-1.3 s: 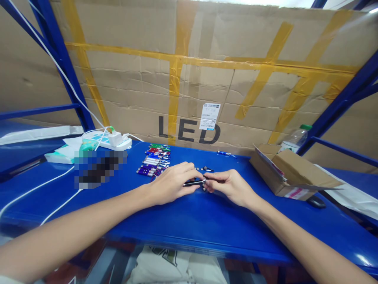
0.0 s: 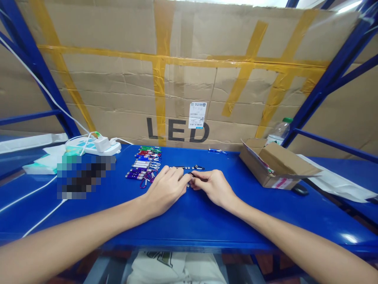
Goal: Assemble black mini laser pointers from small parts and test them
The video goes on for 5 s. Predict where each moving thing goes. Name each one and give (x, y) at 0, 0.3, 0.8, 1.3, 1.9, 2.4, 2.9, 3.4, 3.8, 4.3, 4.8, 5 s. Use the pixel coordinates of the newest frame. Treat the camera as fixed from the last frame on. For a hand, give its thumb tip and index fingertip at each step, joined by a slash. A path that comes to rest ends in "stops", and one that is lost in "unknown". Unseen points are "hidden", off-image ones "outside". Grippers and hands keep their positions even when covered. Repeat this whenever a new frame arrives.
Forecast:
black mini laser pointer with keychain: (191, 178) (190, 175) (184, 170) stops
left hand: (188, 181)/(186, 181) (186, 178)/(185, 177) (184, 172)/(185, 169) stops
right hand: (192, 179)/(186, 182) (193, 179)/(187, 183) (193, 172)/(190, 182) (197, 166)/(195, 168) (197, 165)/(197, 168) (195, 168)/(195, 170) (196, 166)/(196, 173) stops

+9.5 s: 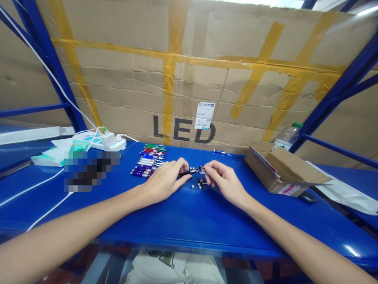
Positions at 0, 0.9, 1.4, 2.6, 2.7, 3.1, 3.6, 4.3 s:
right hand: (204, 166)/(204, 173) (204, 166)/(205, 173) (204, 166)/(205, 174) (207, 166)/(204, 167) stops

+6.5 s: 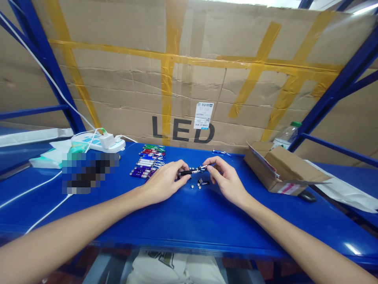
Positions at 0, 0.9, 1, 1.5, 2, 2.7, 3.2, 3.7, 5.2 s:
black mini laser pointer with keychain: (190, 172) (192, 179) (192, 181) (193, 200) (193, 205) stops
left hand: (189, 177)/(188, 173) (192, 179)/(188, 183) (193, 181)/(188, 183) (193, 203)/(191, 200) (192, 209)/(191, 206) (193, 189)/(190, 191) (186, 180)/(189, 178) (184, 180)/(186, 176) (187, 176)/(189, 171)
right hand: (207, 165)/(204, 166) (205, 164)/(215, 178) (203, 166)/(214, 180) (202, 169)/(206, 180) (205, 165)/(207, 173) (204, 168)/(205, 173) (201, 180)/(199, 180) (196, 187)/(190, 188) (199, 178)/(201, 179)

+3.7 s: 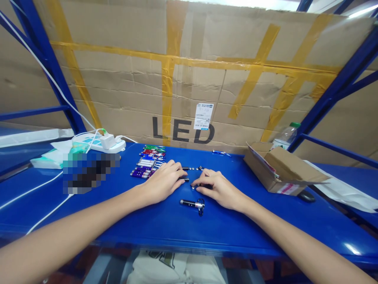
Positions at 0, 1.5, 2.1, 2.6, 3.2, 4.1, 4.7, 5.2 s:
black laser pointer barrel: (185, 180) (187, 173) (186, 172) (187, 171) (186, 171) (187, 173) (187, 176) (187, 180)
left hand: (185, 180)/(187, 176) (188, 176)/(189, 172) (188, 175)/(189, 170) (188, 175)/(191, 169) (188, 176)/(190, 169) (188, 176)/(190, 170) (192, 182)/(189, 178) (192, 187)/(191, 182)
right hand: (197, 188)/(191, 188) (199, 178)/(201, 179) (200, 177)/(202, 178) (201, 176)/(202, 177) (201, 175)/(203, 176) (201, 177)/(197, 172) (198, 180)/(202, 179) (199, 177)/(196, 176)

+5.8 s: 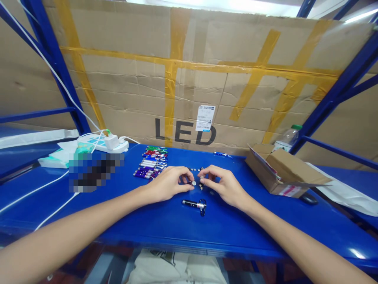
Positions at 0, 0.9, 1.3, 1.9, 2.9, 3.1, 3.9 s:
right hand: (200, 179)/(199, 179) (200, 178)/(198, 177) (201, 176)/(198, 175) (203, 174)/(200, 174) (204, 173)/(199, 171) (205, 172)/(199, 170) (200, 178)/(201, 178)

